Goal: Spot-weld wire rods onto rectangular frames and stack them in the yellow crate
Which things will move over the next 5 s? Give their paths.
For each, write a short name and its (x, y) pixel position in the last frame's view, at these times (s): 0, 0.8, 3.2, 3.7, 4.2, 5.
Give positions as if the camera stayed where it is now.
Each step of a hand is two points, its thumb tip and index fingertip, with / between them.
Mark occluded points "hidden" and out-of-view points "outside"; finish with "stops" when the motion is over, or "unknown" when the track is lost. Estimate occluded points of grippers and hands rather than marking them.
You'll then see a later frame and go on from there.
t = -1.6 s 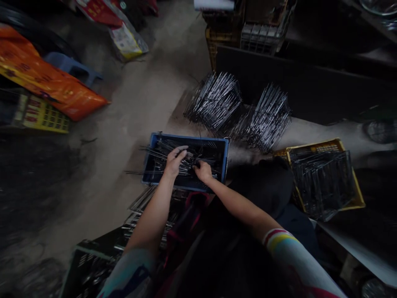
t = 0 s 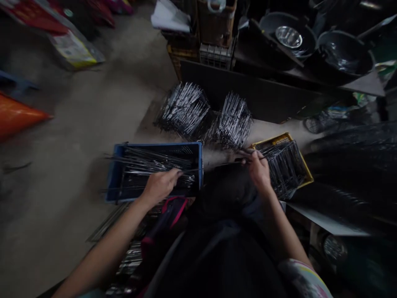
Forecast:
small bent wire piece: (246, 154) (219, 128) hidden hidden hidden hidden
right hand: (253, 152)/(247, 153) (222, 143)/(218, 118) unknown

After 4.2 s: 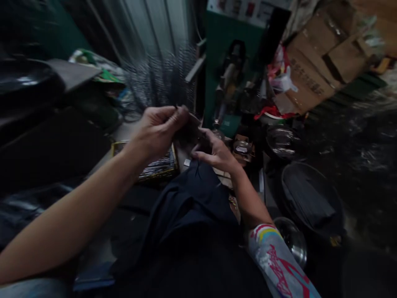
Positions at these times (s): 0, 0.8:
left hand: (191, 110)/(196, 126) (91, 163)/(102, 164)

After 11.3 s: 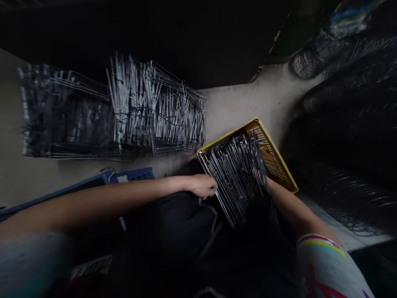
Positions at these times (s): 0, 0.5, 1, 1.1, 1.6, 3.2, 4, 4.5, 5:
stack of welded wire frames: (237, 177) (240, 183) (246, 190) (247, 194) (251, 205) (251, 195) (242, 190) stops
left hand: (211, 194)/(209, 197) (206, 219)/(207, 220) (209, 216)/(212, 206) (210, 211)/(212, 203) (230, 198)/(227, 196) (235, 169)/(240, 172) (262, 171)/(260, 181) (262, 172)/(259, 182) (268, 179)/(263, 188)

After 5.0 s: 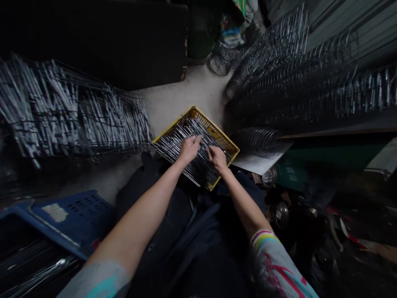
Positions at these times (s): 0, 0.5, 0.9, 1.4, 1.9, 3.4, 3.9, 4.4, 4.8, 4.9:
stack of welded wire frames: (191, 152) (188, 151) (187, 150) (189, 151) (195, 150) (187, 150) (187, 150) (197, 154) (201, 149) (202, 151)
right hand: (207, 151)/(208, 155) (207, 146)/(204, 152) (208, 149)/(206, 156) (219, 157)/(217, 157) (209, 141)/(205, 137) (189, 143)/(191, 147) (195, 141)/(195, 145) (206, 138)/(202, 142) (209, 133)/(203, 138) (210, 134)/(204, 138)

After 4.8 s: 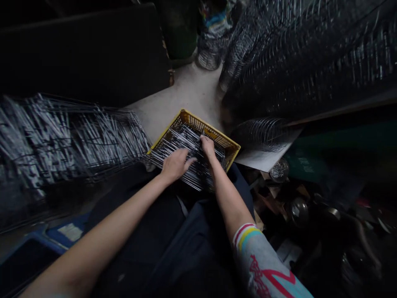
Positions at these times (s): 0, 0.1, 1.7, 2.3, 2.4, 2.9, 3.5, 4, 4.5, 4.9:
stack of welded wire frames: (187, 157) (188, 159) (181, 157) (181, 157) (181, 157) (181, 157) (178, 158) (168, 165) (171, 163) (178, 162)
rectangular wire frame: hidden hidden (184, 164) (187, 152) (190, 151) (183, 154) (194, 154) hidden hidden hidden
left hand: (191, 157)/(188, 154) (191, 165)/(190, 168) (165, 174)/(168, 179) (180, 153)/(179, 160) (180, 152)/(180, 158) (196, 154)/(195, 159) (199, 151)/(203, 158) (184, 149)/(188, 162) (195, 152)/(196, 164) (199, 163)/(199, 166)
right hand: (201, 136)/(197, 141) (202, 136)/(198, 141) (202, 133)/(197, 139) (209, 131)/(201, 135) (206, 132)/(198, 137) (176, 153)/(174, 159) (193, 143)/(198, 150) (204, 135)/(203, 137) (198, 171)/(201, 171) (196, 148)/(200, 153)

